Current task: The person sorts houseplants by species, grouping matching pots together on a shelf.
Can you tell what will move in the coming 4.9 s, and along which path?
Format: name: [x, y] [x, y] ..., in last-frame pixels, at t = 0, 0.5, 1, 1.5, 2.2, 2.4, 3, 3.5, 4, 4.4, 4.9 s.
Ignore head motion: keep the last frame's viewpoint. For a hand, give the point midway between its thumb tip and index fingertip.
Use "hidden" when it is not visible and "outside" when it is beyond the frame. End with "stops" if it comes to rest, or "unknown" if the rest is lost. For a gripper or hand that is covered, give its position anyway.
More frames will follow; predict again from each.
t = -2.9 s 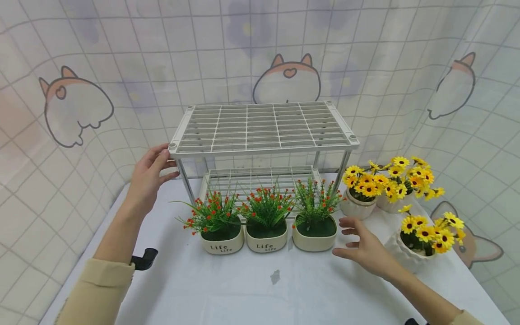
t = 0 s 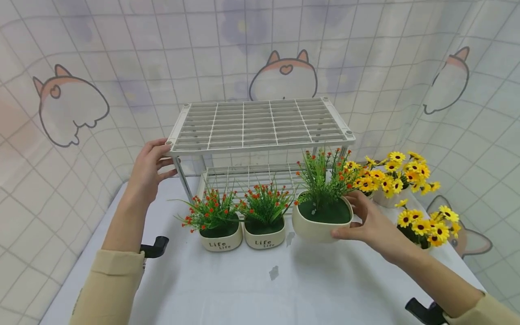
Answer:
plain cream pot with orange flowers: [323, 209] [312, 194] [303, 159] [292, 118] [264, 105] [257, 103] [229, 101] [209, 101] stops
right hand: [331, 210] [322, 197] [315, 164] [302, 125] [278, 111] [271, 112] [245, 111] [227, 112] [227, 115] [243, 125] [282, 143]

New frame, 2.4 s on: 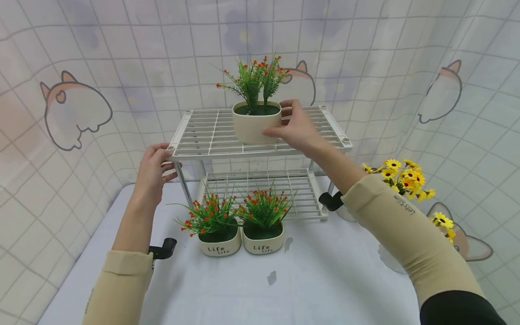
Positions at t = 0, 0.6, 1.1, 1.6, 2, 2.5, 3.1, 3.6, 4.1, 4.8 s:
plain cream pot with orange flowers: [257, 110] [230, 108] [210, 108] stops
right hand: [271, 119] [246, 118] [228, 118] [228, 121] [244, 131] [281, 149] [300, 198] [285, 223] [278, 222] [271, 225]

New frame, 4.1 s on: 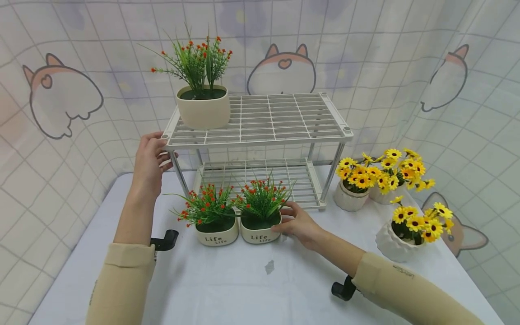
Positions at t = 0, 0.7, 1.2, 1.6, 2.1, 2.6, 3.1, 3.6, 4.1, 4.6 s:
cream "Life" pot with orange flowers: [261, 218] [260, 219] [261, 219] [266, 218] [278, 215] [282, 206] [286, 183] [292, 135] [285, 105] [274, 99]
right hand: [276, 213] [268, 217] [269, 218] [275, 216] [287, 214] [291, 203] [294, 179] [303, 137] [299, 108] [288, 103]

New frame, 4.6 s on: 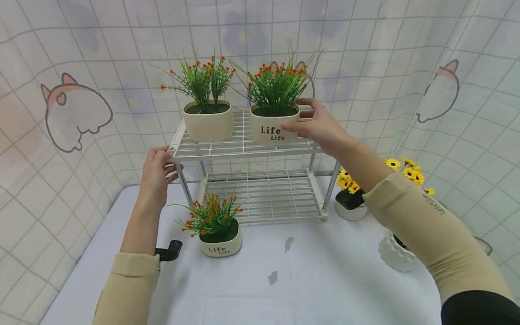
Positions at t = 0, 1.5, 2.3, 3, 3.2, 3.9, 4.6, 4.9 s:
cream "Life" pot with orange flowers: [275, 111] [265, 107] stops
right hand: [288, 114] [287, 122] [280, 184] [250, 226] [245, 229] [234, 228] stops

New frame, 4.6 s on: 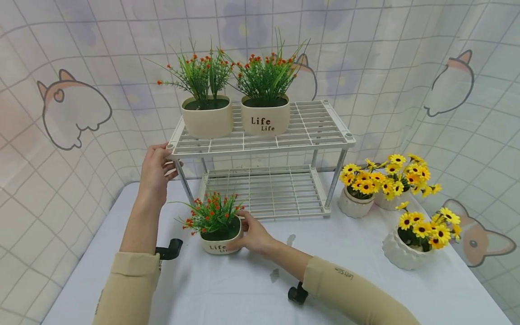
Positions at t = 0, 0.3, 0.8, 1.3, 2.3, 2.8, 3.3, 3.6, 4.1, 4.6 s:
cream "Life" pot with orange flowers: [219, 229] [224, 231] [238, 230] [256, 223] [303, 196] [326, 153] [341, 108] [335, 101] [324, 100] [318, 99]
right hand: [232, 227] [235, 228] [249, 227] [267, 221] [313, 196] [338, 157] [347, 116] [344, 106] [334, 105] [331, 104]

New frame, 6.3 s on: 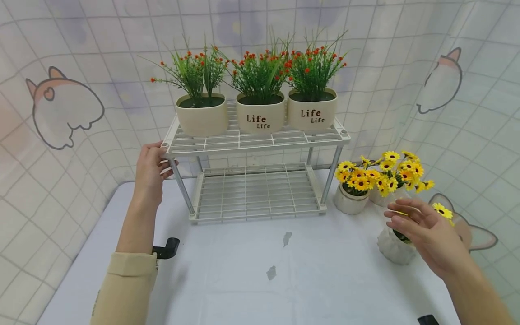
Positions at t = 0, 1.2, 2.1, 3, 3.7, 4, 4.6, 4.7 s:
white textured pot with yellow flowers: [407, 237] [407, 237] [409, 235] [406, 234] [401, 230] [379, 224] [322, 210] [315, 207]
right hand: [388, 210] [409, 238] [405, 233] [403, 230] [396, 223] [376, 220] [322, 211] [314, 209]

